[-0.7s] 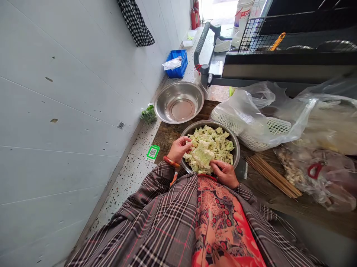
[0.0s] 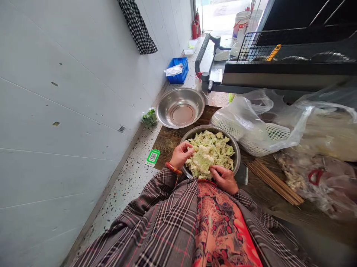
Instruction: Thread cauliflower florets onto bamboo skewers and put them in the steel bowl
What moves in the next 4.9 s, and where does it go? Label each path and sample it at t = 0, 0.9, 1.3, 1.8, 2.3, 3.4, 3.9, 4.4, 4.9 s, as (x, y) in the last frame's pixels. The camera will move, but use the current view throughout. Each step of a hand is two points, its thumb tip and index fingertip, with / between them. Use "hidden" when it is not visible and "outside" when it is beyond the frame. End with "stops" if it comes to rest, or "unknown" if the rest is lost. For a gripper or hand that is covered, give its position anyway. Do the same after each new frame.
bamboo skewer with pale green vegetable pieces: (203, 162) (202, 163) (202, 164) (202, 164) (201, 162) (216, 155) (213, 157) (210, 155) (208, 156)
small pale vegetable piece: hidden hidden hidden hidden hidden hidden (191, 159) (188, 152) (184, 152)
left hand: (196, 150)/(193, 149) (193, 152)/(191, 150) (194, 154)/(191, 153) (195, 156)/(192, 155) (187, 145)/(191, 148) (187, 156)/(188, 155) (193, 161)/(190, 161) (190, 152)/(188, 150) (188, 151)/(185, 150)
right hand: (211, 170)/(208, 171) (211, 171)/(208, 172) (210, 171)/(207, 174) (210, 172)/(207, 175) (209, 171)/(207, 175) (222, 167)/(219, 168) (219, 168)/(216, 169) (216, 168)/(214, 169) (214, 166)/(210, 169)

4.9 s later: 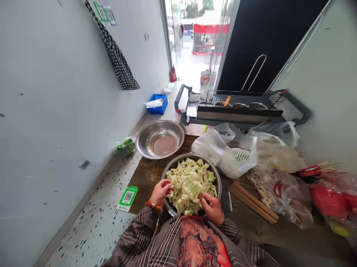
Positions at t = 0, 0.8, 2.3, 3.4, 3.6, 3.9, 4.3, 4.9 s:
bamboo skewer with pale green vegetable pieces: (194, 186) (197, 185) (191, 193) stops
small pale vegetable piece: (170, 185) (169, 178) (181, 178) (184, 178) stops
left hand: (174, 183)/(171, 182) (169, 183)/(166, 175) (181, 183)/(181, 174) (184, 179)/(181, 179) (186, 180)/(183, 181) stops

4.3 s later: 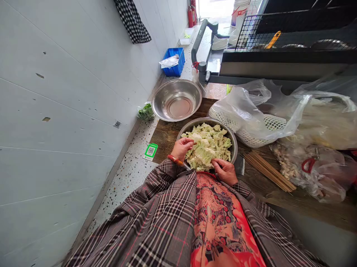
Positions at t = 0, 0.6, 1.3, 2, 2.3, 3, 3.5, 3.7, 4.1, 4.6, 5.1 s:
bamboo skewer with pale green vegetable pieces: (204, 153) (204, 153) (204, 153) (204, 154) (204, 154) (197, 133) (198, 139) (199, 140) (200, 144) (200, 140) (202, 143)
left hand: (196, 142)/(193, 142) (195, 143)/(192, 143) (196, 144)/(193, 143) (195, 146)/(195, 147) (194, 146)/(194, 147) (200, 141)/(197, 130) (201, 143)/(197, 134) (205, 144)/(201, 136) (200, 136)/(195, 131) (201, 139)/(197, 133) (201, 139)/(196, 133)
right hand: (213, 162)/(210, 164) (213, 162)/(210, 164) (213, 162)/(210, 165) (213, 162)/(211, 165) (212, 162)/(210, 164) (203, 146)/(199, 147) (202, 151)/(199, 153) (204, 151)/(201, 157) (203, 151)/(201, 156) (204, 152)/(202, 158) (204, 153)/(202, 160)

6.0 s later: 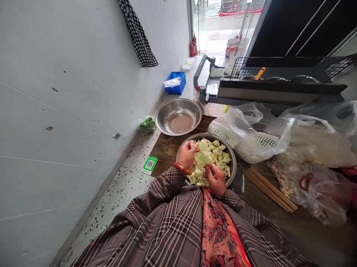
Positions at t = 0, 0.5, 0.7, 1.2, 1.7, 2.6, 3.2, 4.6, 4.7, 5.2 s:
bamboo skewer with pale green vegetable pieces: (203, 158) (204, 155) (204, 154) (221, 163) (213, 162) (208, 164) (208, 165) (210, 164) stops
pale green leafy vegetable piece: hidden hidden hidden hidden (193, 157) (192, 148) (197, 149) (201, 147) stops
left hand: (199, 144)/(196, 145) (201, 146)/(198, 146) (198, 146)/(197, 145) (190, 156)/(189, 153) (192, 161)/(195, 153) (192, 149)/(190, 145) (197, 153)/(193, 144) (201, 150)/(197, 150) stops
right hand: (207, 167)/(205, 172) (206, 166)/(205, 173) (208, 164)/(206, 166) (227, 174)/(225, 175) (219, 172)/(217, 173) (215, 175)/(212, 175) (217, 177)/(214, 176) (220, 176)/(217, 176) stops

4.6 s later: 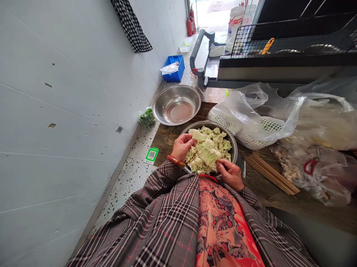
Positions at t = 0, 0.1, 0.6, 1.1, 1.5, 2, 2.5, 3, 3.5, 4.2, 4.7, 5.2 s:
pale green leafy vegetable piece: (197, 136) (198, 137) (200, 137) (201, 138) (197, 136) (198, 138) (199, 139) (199, 140) (198, 141) (198, 142) stops
left hand: (197, 139)/(194, 139) (199, 140)/(194, 139) (198, 140)/(197, 138) (200, 143)/(198, 138) (195, 140)/(194, 136) (196, 142)/(195, 138) (199, 142)/(199, 139) (199, 143)/(199, 141) (197, 144)/(194, 142) (197, 145)/(197, 148) (197, 148)/(196, 152) (198, 149)/(195, 153)

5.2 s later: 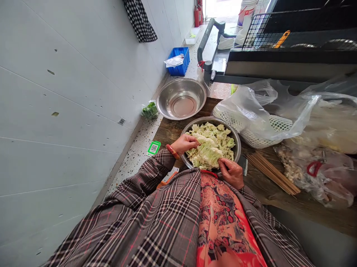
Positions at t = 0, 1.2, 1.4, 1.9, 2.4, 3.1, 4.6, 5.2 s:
bamboo skewer with pale green vegetable pieces: (210, 151) (208, 150) (209, 150) (208, 152) (199, 139) (193, 114) (189, 96) (189, 96)
pale green leafy vegetable piece: (201, 139) (202, 138) (203, 139) (204, 140) (191, 126) hidden hidden hidden
left hand: (202, 144)/(199, 148) (203, 139)/(202, 141) (203, 140)/(202, 142) (204, 141)/(203, 142) (191, 126)/(191, 127) (188, 121)/(192, 123) (183, 109)/(185, 110) (199, 131)/(199, 132)
right hand: (220, 163)/(216, 163) (217, 160)/(214, 161) (218, 160)/(215, 161) (218, 161)/(215, 164) (212, 155)/(208, 151) unknown

